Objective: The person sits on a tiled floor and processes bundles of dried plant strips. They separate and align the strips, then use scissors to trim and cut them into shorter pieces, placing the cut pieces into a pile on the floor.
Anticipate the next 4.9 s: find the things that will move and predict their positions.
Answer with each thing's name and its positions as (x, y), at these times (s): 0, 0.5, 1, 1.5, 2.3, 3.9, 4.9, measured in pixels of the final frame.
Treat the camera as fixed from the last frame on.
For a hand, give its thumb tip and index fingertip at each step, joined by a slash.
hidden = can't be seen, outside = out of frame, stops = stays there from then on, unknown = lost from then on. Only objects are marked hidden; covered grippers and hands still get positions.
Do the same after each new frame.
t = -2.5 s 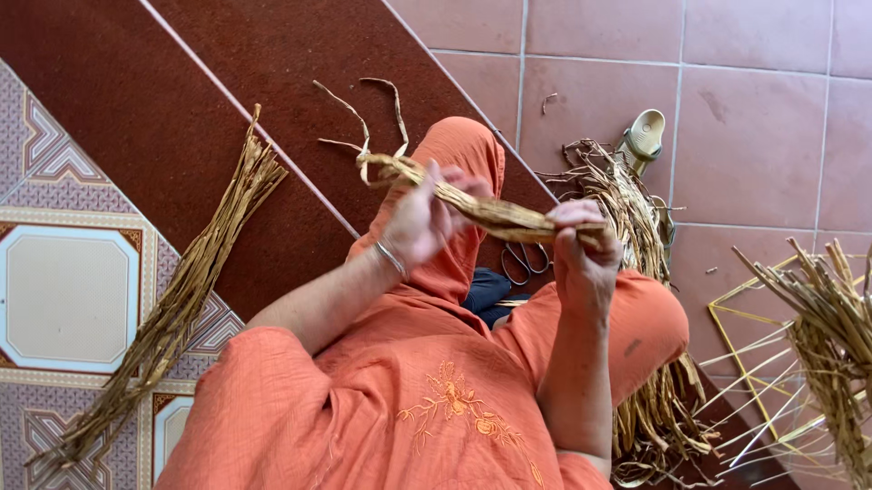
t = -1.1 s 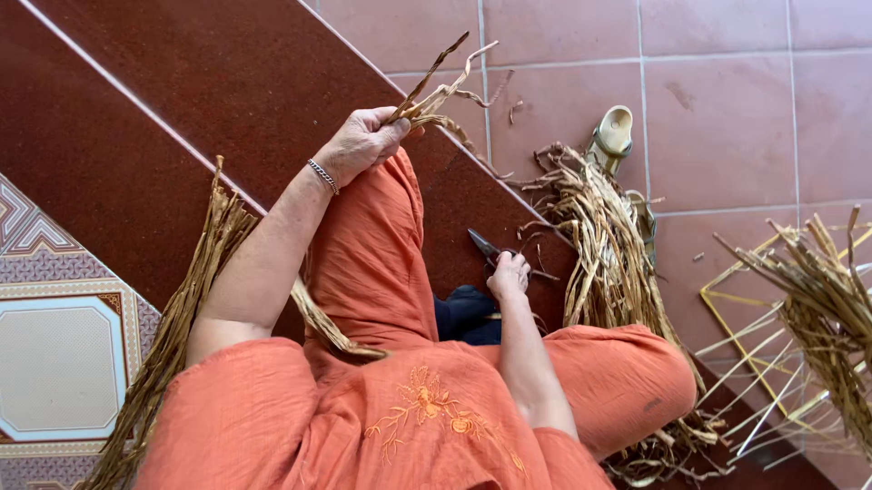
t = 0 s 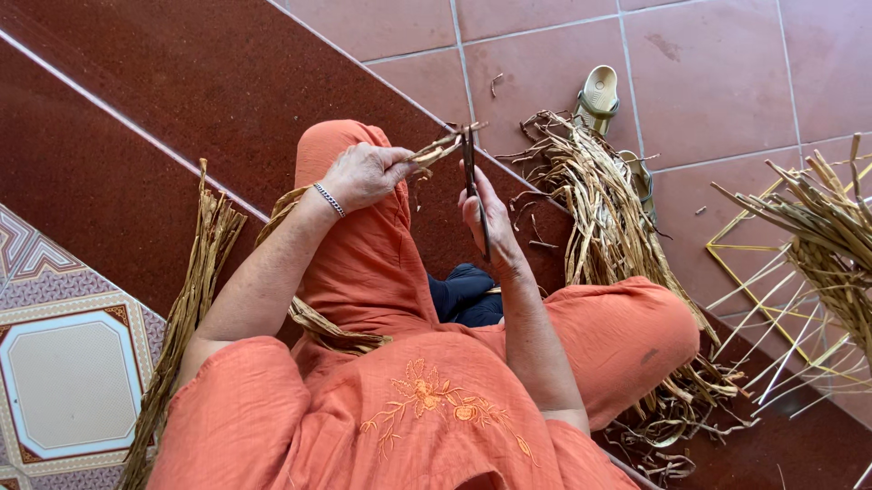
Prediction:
black metal scissors: (473, 188) (506, 204) (487, 214) (494, 223) (494, 227) (500, 216) (486, 219)
small bunch of dried strips: (289, 211) (307, 249) (300, 301) (300, 303) (298, 302) (67, 250) (175, 314)
left hand: (410, 166)/(413, 163) (405, 167)/(412, 162) (404, 187)/(413, 182) (405, 181)/(413, 170) (389, 164)/(397, 163) outside (161, 291)/(132, 292)
right hand: (468, 197)/(470, 160) (520, 195)/(490, 186) (507, 206)/(473, 193) (519, 209)/(478, 201) (520, 203)/(475, 202) (488, 182)/(489, 206) (475, 231)/(492, 194)

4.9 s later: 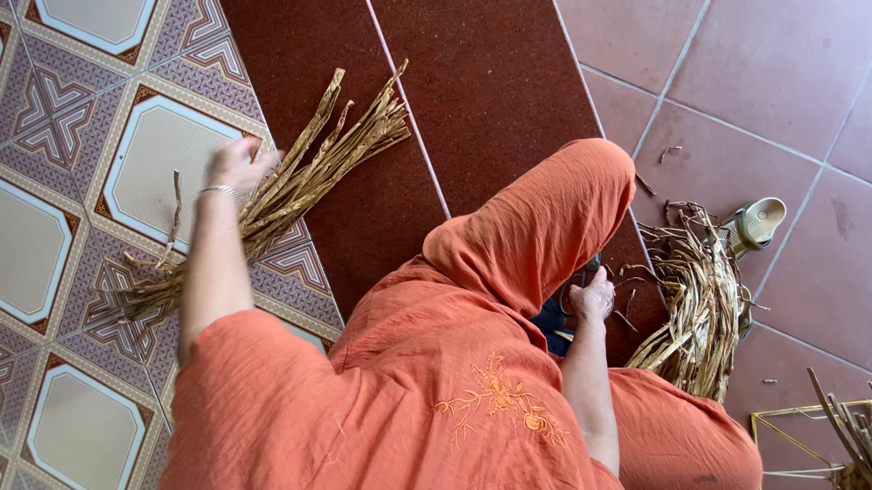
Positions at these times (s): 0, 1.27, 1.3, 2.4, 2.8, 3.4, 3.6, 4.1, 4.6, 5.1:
black metal scissors: (583, 276) hidden hidden hidden (606, 332) stops
small bunch of dried strips: hidden hidden hidden hidden hidden (646, 443) (653, 443) (681, 425) (830, 479) (715, 353)
large bundle of straight dried strips: (272, 211) (275, 221) (275, 221) (301, 225) (454, 274) stops
left hand: (284, 159)/(257, 141) (391, 176)/(383, 166) (391, 175)/(384, 165) (378, 204)/(378, 162) (505, 180)/(520, 171) (633, 282)/(638, 281) (635, 285)/(641, 284) (643, 291)/(653, 293) (734, 432)/(820, 415) (672, 352)/(683, 355)
right hand: (564, 278)/(601, 257) (589, 164)/(592, 149) (562, 155)/(562, 136) (610, 236)/(614, 213) outside (629, 458)/(669, 472) (639, 460)/(658, 475) (669, 474)/(669, 480) (775, 436)/(785, 432) (800, 445)/(866, 439)

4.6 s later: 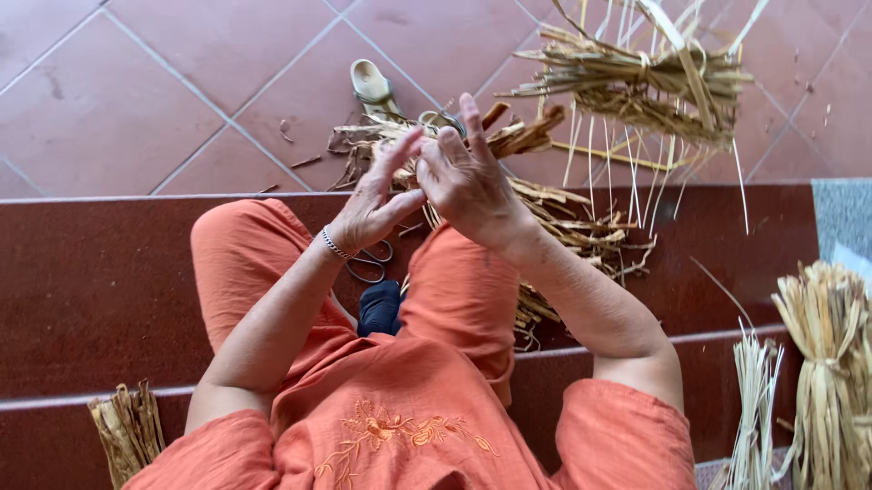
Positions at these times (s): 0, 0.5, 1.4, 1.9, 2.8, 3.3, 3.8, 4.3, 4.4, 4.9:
black metal scissors: (368, 259) (368, 259) (368, 259) (368, 259) (368, 259) (368, 259) (368, 259) (350, 246) (349, 244) (338, 236)
small bunch of dried strips: (470, 143) (387, 176) (378, 212) (307, 212) (154, 338) (238, 309) (245, 291) (213, 306) (212, 304) (211, 311)
left hand: (419, 199)/(413, 136) (377, 208)/(387, 198) (371, 207)/(379, 197) (274, 195)/(289, 190) outside (55, 445)/(87, 474) (303, 247)/(296, 234) (269, 233)/(269, 231) (263, 235)/(264, 236) (249, 225)/(250, 230)
right hand: (436, 167)/(431, 160) (421, 163)/(440, 110) (378, 199)/(377, 187) (322, 249)/(315, 211) (357, 197)/(356, 196) (362, 191)/(354, 189) (359, 166)/(340, 160) (361, 254)/(357, 235) (364, 253)/(355, 237) (326, 240)/(338, 232)

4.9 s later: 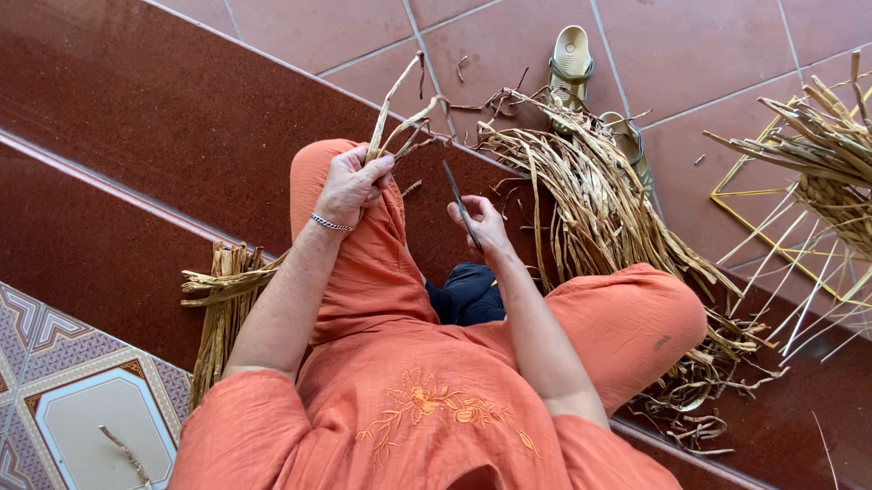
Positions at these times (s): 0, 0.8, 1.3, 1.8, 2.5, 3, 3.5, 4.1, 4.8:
black metal scissors: (461, 204) (453, 237) (492, 223) (540, 224) (558, 212) (492, 216) (444, 204) (441, 212) (475, 214)
small bunch of dried strips: (320, 225) (327, 229) (334, 224) (335, 227) (338, 223) (193, 177) (225, 305) (242, 377) hidden
left hand: (388, 159)/(387, 164) (414, 172)/(412, 178) (403, 168)/(408, 175) (402, 178)/(407, 185) (412, 193)/(418, 196) (174, 104)/(193, 120) unknown
right hand: (448, 204)/(460, 197) (456, 215)/(432, 212) (503, 196)/(456, 182) (534, 188)/(491, 175) (540, 191)/(504, 183) (479, 212)/(501, 194) (469, 207)/(481, 176) (478, 214)/(479, 176) (509, 210)/(513, 199)

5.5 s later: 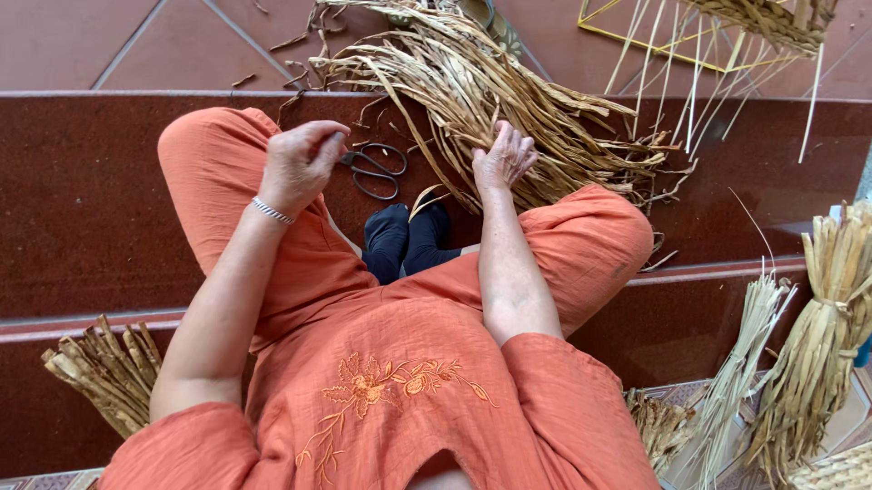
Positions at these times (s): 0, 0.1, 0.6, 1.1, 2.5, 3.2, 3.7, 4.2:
small bunch of dried strips: (477, 125) (480, 133) (413, 102) (305, 102) (392, 104) (387, 111) (394, 112) (334, 92)
left hand: (339, 138)/(342, 130) (358, 138)/(359, 131) (435, 154)/(444, 154) (230, 48)/(265, 57) (348, 166)/(354, 169) (347, 179)/(347, 184) (335, 197)/(336, 200) (279, 173)/(278, 161)
right hand: (473, 144)/(493, 112) (480, 136)/(491, 119) (438, 129)/(445, 114) (396, 151)/(402, 135) (381, 107)/(367, 96) (390, 100)/(378, 88) (401, 92)/(386, 84) (397, 98)/(379, 94)

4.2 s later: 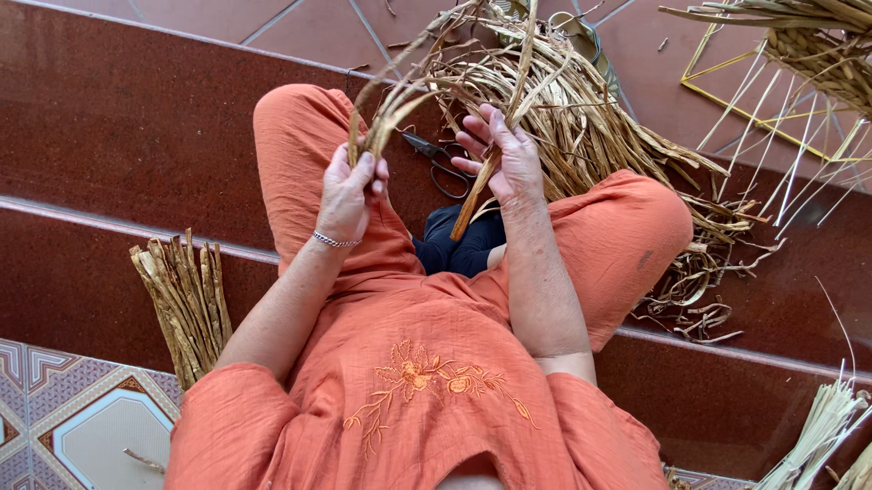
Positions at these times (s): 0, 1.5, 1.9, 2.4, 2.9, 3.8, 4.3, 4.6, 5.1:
black metal scissors: (439, 158) (439, 158) (439, 158) hidden hidden hidden (429, 150) (425, 140) (433, 143)
small bunch of dried strips: (443, 95) (471, 131) (465, 136) (375, 159) (326, 155) (334, 138) (319, 142) (323, 142) (315, 139)
left hand: (373, 156)/(375, 145) (433, 185)/(442, 193) (426, 200)/(430, 200) (254, 247)/(255, 240) (157, 250)/(154, 231) (399, 89)/(405, 96) (383, 84)/(388, 82) (383, 72)/(390, 63) (357, 54)/(365, 57)
right hand: (499, 113)/(481, 107) (530, 97)/(482, 83) (469, 99)/(455, 96) (437, 98)/(421, 97) (410, 106)/(400, 103) (379, 151)/(383, 124) (441, 154)/(443, 139) (413, 156)/(437, 127) (455, 128)/(411, 128)

